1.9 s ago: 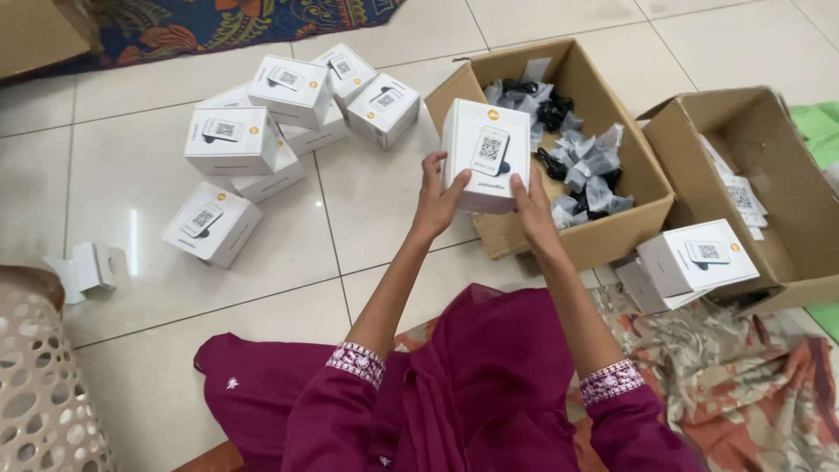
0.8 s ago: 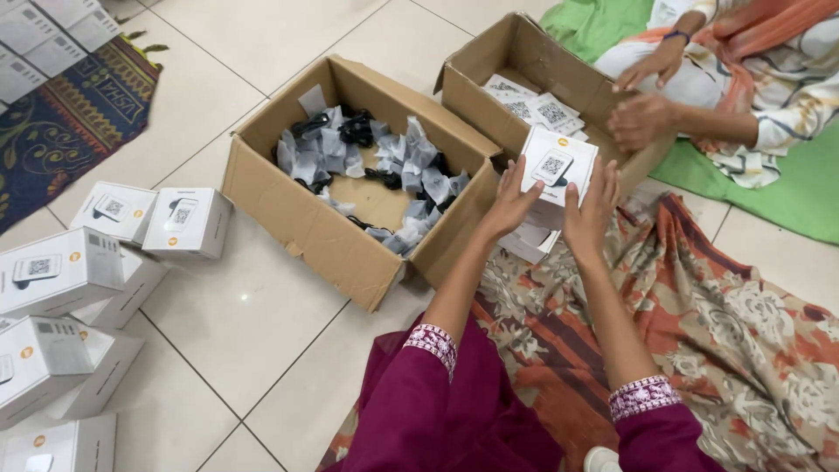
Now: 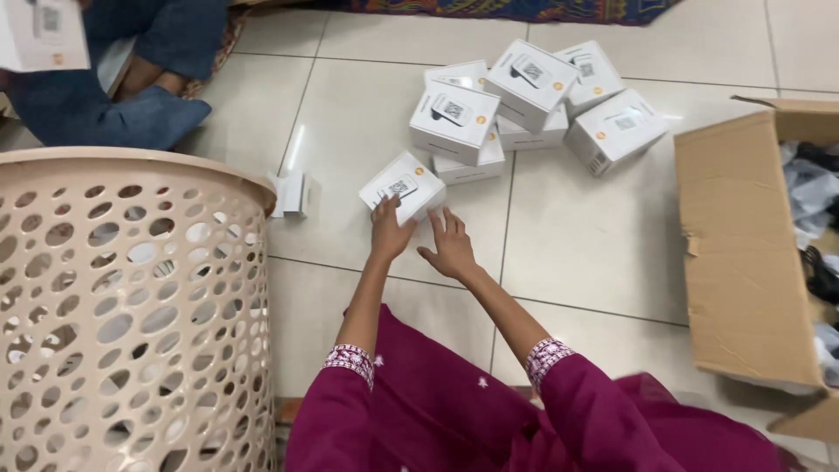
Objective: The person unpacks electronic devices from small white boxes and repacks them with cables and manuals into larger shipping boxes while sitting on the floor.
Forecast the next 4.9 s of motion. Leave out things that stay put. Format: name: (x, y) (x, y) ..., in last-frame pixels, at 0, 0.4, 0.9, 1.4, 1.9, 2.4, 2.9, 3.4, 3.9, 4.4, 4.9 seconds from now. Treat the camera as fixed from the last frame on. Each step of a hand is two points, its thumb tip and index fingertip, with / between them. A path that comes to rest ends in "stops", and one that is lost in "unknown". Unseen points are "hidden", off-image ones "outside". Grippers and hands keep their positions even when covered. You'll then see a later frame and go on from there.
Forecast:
white product box with QR picture: (402, 189) (439, 221) (536, 303) (549, 322) (552, 296) (534, 305) (541, 298) (548, 299) (548, 302) (562, 308) (569, 306)
white folded cardboard insert: hidden hidden hidden hidden hidden hidden (542, 291) (586, 256) (646, 292) stops
left hand: (418, 219)/(399, 194) (430, 240)/(412, 231) (506, 271)/(513, 278) (497, 301)/(507, 287) (522, 313)/(489, 282) (507, 304)/(488, 285) (519, 311)/(502, 279) (518, 307)/(509, 279) (528, 338)/(512, 316) (581, 325)/(580, 295) (802, 281)/(807, 264)
right hand: (418, 252)/(431, 209) (449, 254)/(463, 222) (539, 330)/(557, 281) (566, 334)/(560, 301) (555, 311)/(552, 310) (550, 297)/(554, 291) (554, 283)/(554, 256) (575, 297)/(590, 253) (542, 309)/(541, 311) (578, 302)/(582, 296) (785, 277)/(796, 261)

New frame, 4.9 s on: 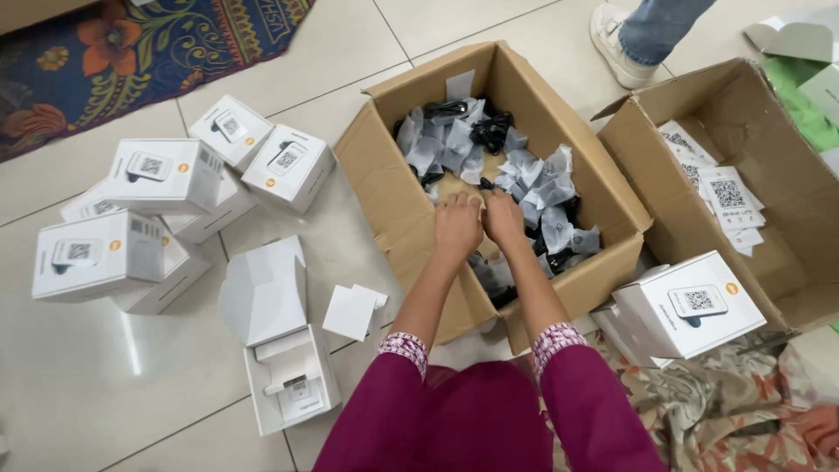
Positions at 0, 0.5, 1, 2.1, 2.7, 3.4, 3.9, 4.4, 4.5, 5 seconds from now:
coiled black cable: (484, 205) (483, 207) (339, 280) (280, 349) stops
plastic-wrapped power adapter: hidden hidden hidden hidden (469, 189) (341, 323) (276, 420) (291, 394) (289, 365) (293, 355)
left hand: (482, 216)/(477, 200) (477, 220)/(478, 186) (343, 281)/(340, 262) (437, 229)/(444, 215) (465, 218)/(456, 205) (357, 310)/(354, 290) (295, 413)/(261, 374) (310, 364)/(315, 358) (295, 359)/(295, 352) (299, 349)/(298, 341)
right hand: (485, 210)/(484, 194) (482, 217)/(487, 195) (363, 274)/(355, 266) (445, 225)/(442, 199) (476, 196)/(475, 186) (358, 278)/(357, 257) (310, 364)/(304, 358) (306, 392)/(292, 360) (311, 366)/(302, 334) (319, 355)/(303, 333)

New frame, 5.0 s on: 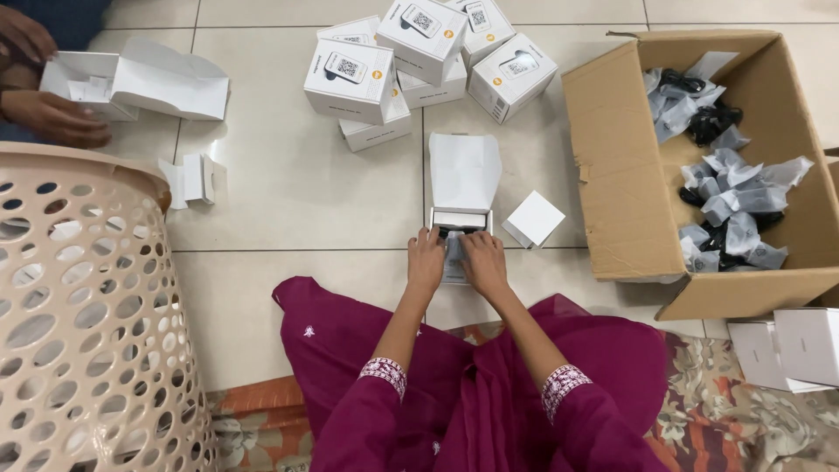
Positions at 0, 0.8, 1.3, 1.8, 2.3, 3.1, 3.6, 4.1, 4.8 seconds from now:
white folded cardboard insert: (534, 219) (534, 219) (534, 219) (534, 219) (525, 221) (459, 277) (462, 277) (464, 229) (461, 230)
plastic-wrapped power adapter: (455, 249) (452, 240) (452, 232) (458, 227) (459, 241) (459, 241) (459, 241) hidden hidden
left hand: (440, 250)/(439, 243) (436, 256)/(438, 234) (438, 248)/(434, 245) (438, 241)/(434, 225) (463, 230)/(458, 217) (446, 264)/(444, 276) (452, 313)/(441, 249) (445, 260)/(437, 210) (446, 265)/(433, 205)
right hand: (463, 263)/(459, 236) (464, 250)/(456, 228) (459, 243)/(458, 231) (466, 242)/(464, 216) (545, 246)/(571, 192) (472, 300)/(492, 247) (484, 277)/(485, 243) (490, 259)/(489, 203) (493, 261)/(478, 214)

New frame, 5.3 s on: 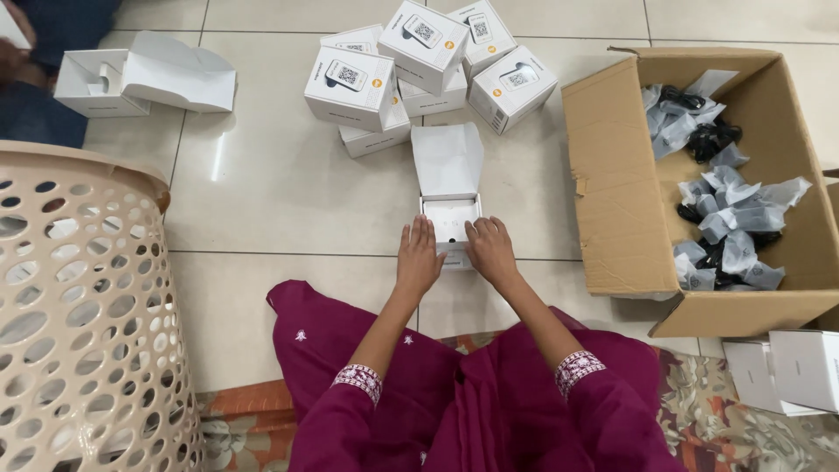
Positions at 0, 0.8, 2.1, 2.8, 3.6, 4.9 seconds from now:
white product box with QR picture: (451, 229) (452, 216) (461, 240) (462, 232) (457, 226) (470, 208)
left hand: (445, 254)/(428, 220) (432, 167)/(398, 155) (442, 257)/(414, 232) (434, 234)/(428, 242) (440, 252)/(391, 216) (444, 195)/(420, 180)
right hand: (467, 244)/(468, 223) (472, 146)/(508, 125) (469, 239)/(484, 209) (486, 220)/(491, 238) (469, 242)/(512, 191) (499, 191)/(492, 172)

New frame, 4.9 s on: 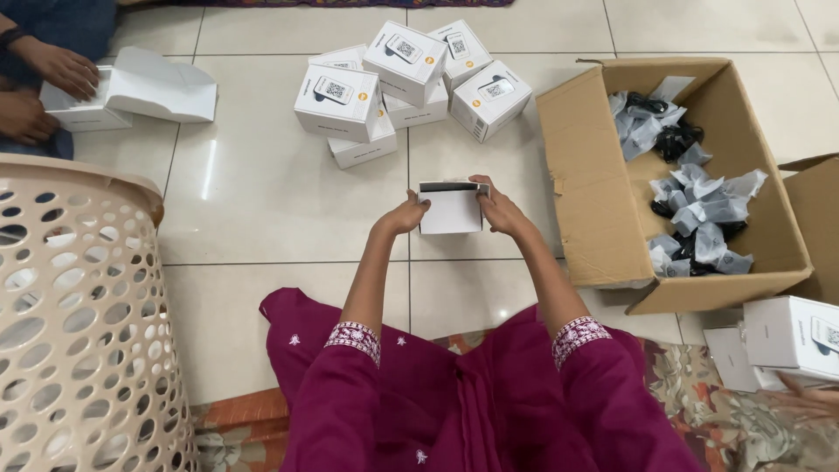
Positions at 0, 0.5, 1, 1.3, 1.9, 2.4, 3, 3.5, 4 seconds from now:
white product box with QR picture: (451, 208) (448, 199) (453, 210) (461, 225) (831, 283) outside outside (809, 432) (809, 432)
white product box with QR picture: (337, 102) (337, 102) (337, 102) (337, 102) (337, 102) (337, 102) (359, 138) (405, 224) (437, 251)
left hand: (428, 202)/(406, 189) (403, 163)/(404, 175) (431, 209)/(417, 199) (430, 207)/(421, 210) (754, 301)/(727, 236) (739, 339)/(754, 286) (352, 142)/(299, 119) (386, 240)/(356, 246) (409, 271)/(419, 262)
right hand: (478, 194)/(472, 178) (496, 170)/(487, 173) (476, 209)/(483, 196) (483, 214)/(491, 206) (790, 318)/outside (761, 338)/outside (382, 175)/(405, 138) (434, 230)/(445, 199) (450, 286)/(458, 236)

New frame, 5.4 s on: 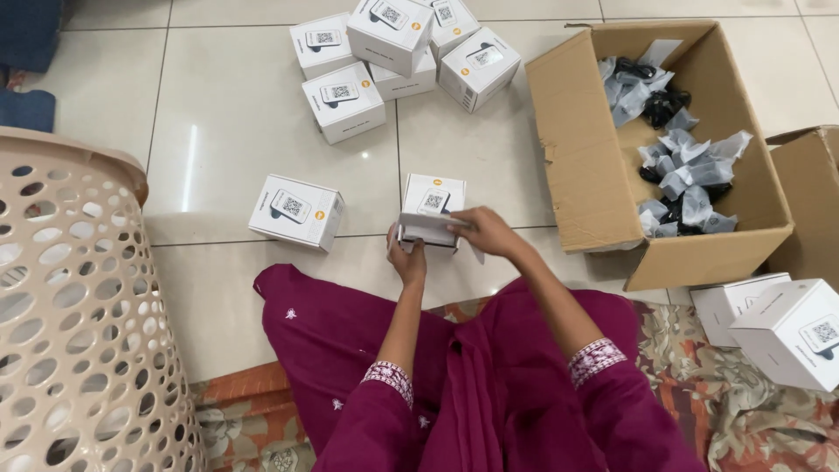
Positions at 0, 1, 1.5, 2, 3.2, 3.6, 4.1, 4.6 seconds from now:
white product box with QR picture: (433, 214) (434, 220) (430, 209) (439, 213) (436, 217) (439, 217) (443, 217) (448, 195)
white folded cardboard insert: hidden (436, 182) (497, 178) stops
left hand: (421, 241)/(391, 224) (422, 234)/(388, 216) (431, 243)/(422, 216) (415, 232)/(409, 210) (418, 242)/(417, 222) (419, 248)/(417, 222) (423, 240)/(430, 212) (617, 154)/(632, 131)
right hand: (448, 230)/(446, 219) (461, 189)/(452, 175) (459, 226)/(460, 206) (445, 237)/(447, 232) (447, 203)/(447, 194) (445, 235)/(443, 230) (446, 227)/(443, 226) (620, 154)/(622, 149)

